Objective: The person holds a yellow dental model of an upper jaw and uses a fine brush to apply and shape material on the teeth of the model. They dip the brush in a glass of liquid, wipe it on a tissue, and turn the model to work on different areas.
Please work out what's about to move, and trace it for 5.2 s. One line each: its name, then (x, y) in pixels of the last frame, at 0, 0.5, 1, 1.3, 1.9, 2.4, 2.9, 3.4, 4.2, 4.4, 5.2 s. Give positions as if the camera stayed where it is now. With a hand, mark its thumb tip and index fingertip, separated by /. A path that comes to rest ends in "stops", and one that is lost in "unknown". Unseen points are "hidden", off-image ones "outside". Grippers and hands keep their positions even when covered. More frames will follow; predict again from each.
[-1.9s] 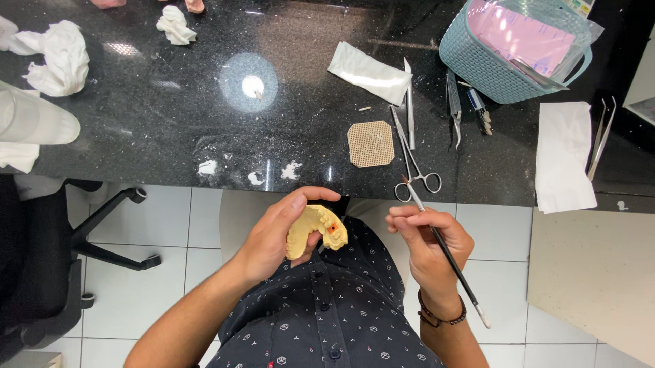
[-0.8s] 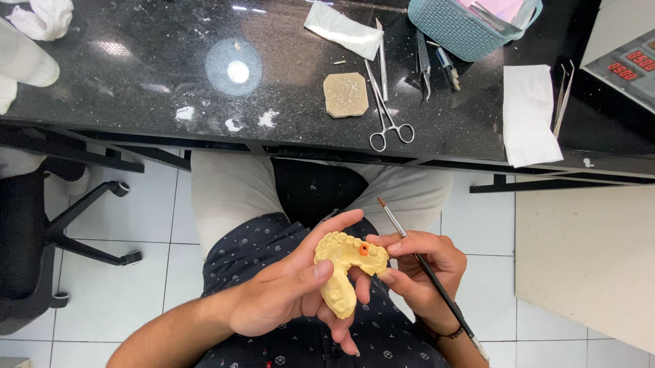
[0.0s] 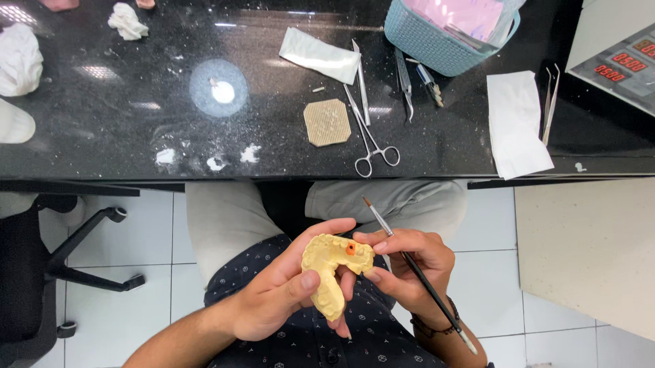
yellow dental jaw model: (333, 266) (268, 199) (274, 194) (273, 198) (285, 252) (283, 280) (287, 268) (290, 253) (304, 261) (306, 263) (306, 268)
fine black-handled brush: (420, 275) (398, 124) (376, 115) stops
small white pin: (318, 89) (318, 89) (337, 124) (348, 145) (373, 192) (362, 235) (370, 203) (345, 231) (342, 250) (334, 251) (318, 253)
left hand: (310, 272)/(348, 224) (250, 202)/(283, 163) (259, 199)/(288, 163) (258, 202)/(288, 167) (274, 267)/(302, 213) (273, 297)/(299, 240) (273, 273)/(301, 231) (293, 274)/(295, 223) (308, 282)/(316, 229) (310, 292)/(317, 229) (314, 292)/(318, 230)
right hand: (368, 271)/(376, 245) (387, 107)/(381, 92) (320, 97)/(316, 85) (349, 85)/(344, 76) (380, 196)/(383, 185) (371, 226)/(369, 217) (379, 201)/(374, 188) (358, 227)/(353, 218) (351, 248)/(347, 241) (343, 249)/(345, 241) (325, 251)/(325, 245)

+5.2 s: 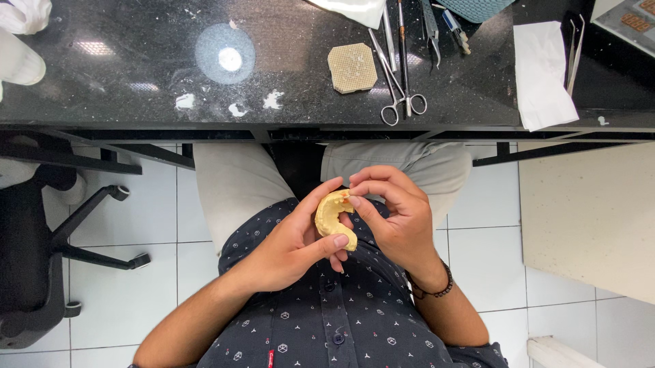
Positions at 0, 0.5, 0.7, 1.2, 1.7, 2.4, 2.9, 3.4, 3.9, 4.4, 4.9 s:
yellow dental jaw model: (333, 217) (331, 218) (330, 218) (330, 217) (333, 217) (334, 232) (334, 233) (334, 232) (335, 229) (331, 222) (335, 227)
small white pin: (348, 196) (346, 195) (346, 194) (344, 193) (391, 189) (379, 225) (347, 221) (346, 221) (345, 215) (339, 210) (333, 216)
left hand: (343, 237)/(342, 181) (341, 238)/(341, 182) (341, 236)/(342, 182) (340, 233)/(342, 181) (337, 245)/(340, 182) (347, 270)/(331, 190) (352, 268)/(330, 192) (352, 267)/(335, 193) (349, 266)/(334, 189) (344, 244)/(322, 189) (330, 260)/(309, 189)
right hand: (352, 199)/(352, 192) (350, 201)/(351, 193) (349, 200)/(351, 193) (350, 200)/(351, 193) (397, 188)/(403, 178) (379, 224)/(386, 213) (351, 228)/(361, 220) (348, 229)/(356, 219) (350, 218)/(357, 209) (347, 229)/(358, 205) (347, 247)/(346, 222)

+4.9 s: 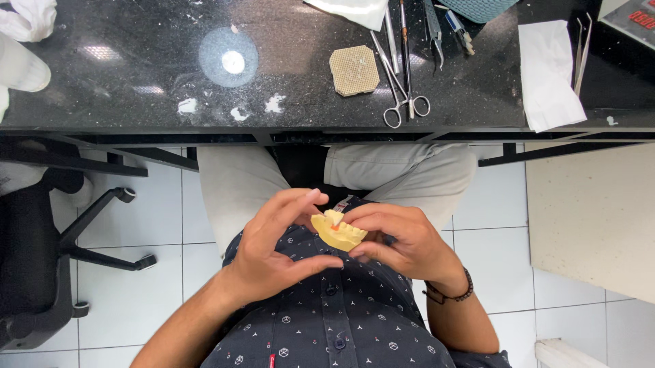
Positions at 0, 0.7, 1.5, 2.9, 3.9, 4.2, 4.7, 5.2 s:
yellow dental jaw model: (338, 230) (342, 242) (348, 232) (343, 207) (365, 212) (368, 134) outside outside
small white pin: (336, 220) (341, 242) hidden hidden hidden hidden hidden hidden
left hand: (332, 264)/(312, 193) (332, 263)/(340, 238) (338, 241)/(342, 230) (318, 195)/(332, 192) (361, 239)/(353, 210) (358, 168)/(360, 85) (353, 9)/outside (351, 18)/outside
right hand: (350, 251)/(349, 225) (346, 252)/(352, 233) (353, 242)/(355, 229) (365, 188)/(349, 184) (381, 189)/(361, 185) (395, 105)/(382, 91) outside outside

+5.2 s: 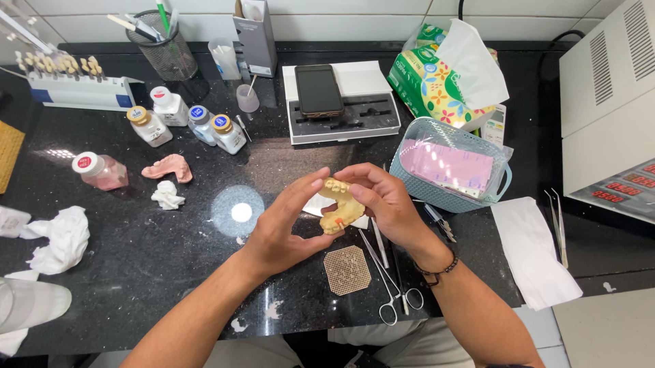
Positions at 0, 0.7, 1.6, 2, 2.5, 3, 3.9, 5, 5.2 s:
yellow dental jaw model: (342, 205) (340, 210) (328, 213) (330, 215) (314, 202) (318, 186) (317, 209) (282, 190) (298, 199)
small white pin: hidden (339, 231) (334, 215) (335, 218) (300, 188) (316, 172) (321, 217) (341, 197) (345, 187)
left hand: (339, 233)/(321, 179) (338, 237)/(316, 188) (328, 236)/(311, 165) (329, 238)/(314, 168) (287, 198)/(328, 183) (298, 183)/(310, 156) (310, 209)/(330, 190) (268, 163)/(303, 168) (307, 184)/(317, 177)
right hand: (356, 187)/(341, 178) (359, 193)/(344, 181) (343, 215)/(339, 205) (340, 215)/(338, 208) (329, 219)/(328, 194) (328, 210)/(330, 185) (329, 221)/(322, 217) (344, 203)/(348, 204) (345, 196)/(353, 191)

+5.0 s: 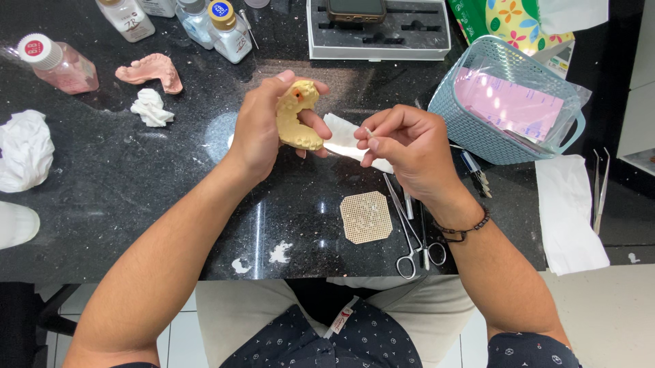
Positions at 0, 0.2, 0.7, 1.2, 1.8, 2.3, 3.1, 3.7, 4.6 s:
yellow dental jaw model: (297, 116) (314, 129) (319, 127) (210, 67) (217, 60) (287, 98) (327, 98) (348, 129) (346, 127)
small white pin: (368, 132) (374, 119) hidden hidden hidden hidden hidden hidden hidden
small metal screwdriver: (250, 29) (250, 29) (250, 29) hidden hidden (433, 32) (411, 90) (395, 105) (376, 122)
left hand: (283, 76)/(323, 91) (328, 111)/(339, 104) (331, 124)/(346, 110) (152, 53)/(205, 12) (179, 47)/(210, 5) (265, 63)/(325, 70) (314, 95)/(317, 55) (360, 165)/(354, 103) (366, 157)/(348, 99)
right hand: (371, 140)/(376, 141) (373, 130)/(383, 125) (370, 108)/(374, 97) (325, 97)/(326, 78) (237, 27)/(251, 14) (416, 50)/(423, 58) (412, 96)/(426, 59) (409, 104)/(418, 79) (384, 129)/(401, 115)

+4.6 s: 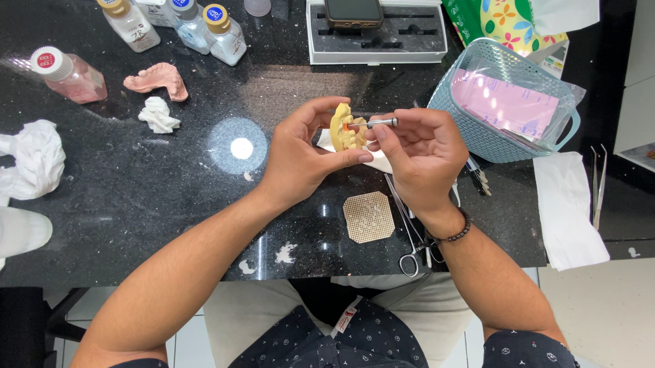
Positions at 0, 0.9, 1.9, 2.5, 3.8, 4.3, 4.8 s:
yellow dental jaw model: (346, 129) (347, 128) (367, 215) (365, 223) (353, 135) (348, 133) (359, 147)
small metal screwdriver: (376, 123) (372, 126) (426, 123) (418, 124) (378, 138) (375, 140) (381, 138)
left hand: (366, 157)/(348, 101) (365, 154)/(346, 99) (340, 245)/(388, 182) (341, 253)/(392, 197) (364, 167)/(360, 105) (363, 164)/(353, 103) (371, 169)/(368, 120)
right hand: (383, 129)/(399, 115) (375, 133)/(399, 107) (431, 129)/(478, 122) (423, 132)/(468, 122) (379, 147)/(414, 130) (370, 147)/(393, 124) (376, 151)/(408, 133)

